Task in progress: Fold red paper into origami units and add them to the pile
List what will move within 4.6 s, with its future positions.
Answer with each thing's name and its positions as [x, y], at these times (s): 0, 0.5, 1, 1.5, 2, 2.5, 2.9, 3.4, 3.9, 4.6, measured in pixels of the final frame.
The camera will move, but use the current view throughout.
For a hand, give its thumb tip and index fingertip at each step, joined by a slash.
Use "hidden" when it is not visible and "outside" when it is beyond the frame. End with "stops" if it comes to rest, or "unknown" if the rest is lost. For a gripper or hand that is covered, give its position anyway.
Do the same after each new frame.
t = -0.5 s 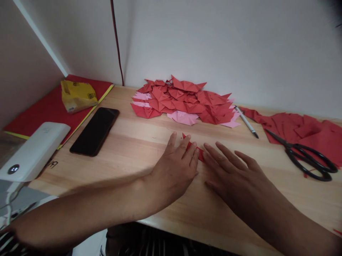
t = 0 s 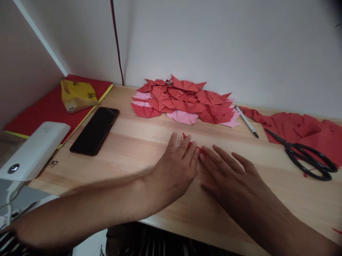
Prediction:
small folded red paper: [197, 151] [198, 151] [197, 152] [197, 154] [207, 165] [214, 161] [206, 152] [214, 165] [202, 168] [209, 160]
left hand: [196, 167]/[199, 151] [195, 164]/[199, 151] [188, 151]/[193, 139] [188, 154]/[194, 153] [192, 160]/[200, 158] [203, 177]/[214, 177] [193, 157]/[197, 158] [201, 175]/[203, 148] [204, 168]/[202, 149] [202, 154]/[198, 144]
right hand: [207, 176]/[200, 157] [205, 172]/[199, 158] [203, 158]/[203, 149] [207, 155]/[205, 152] [215, 154]/[209, 152] [215, 148]/[211, 147] [214, 149]/[210, 146] [215, 148]/[208, 145] [211, 152]/[203, 150] [210, 151]/[205, 151]

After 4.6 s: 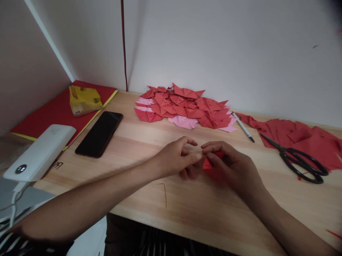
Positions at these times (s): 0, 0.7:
small folded red paper: [208, 162] [200, 163]

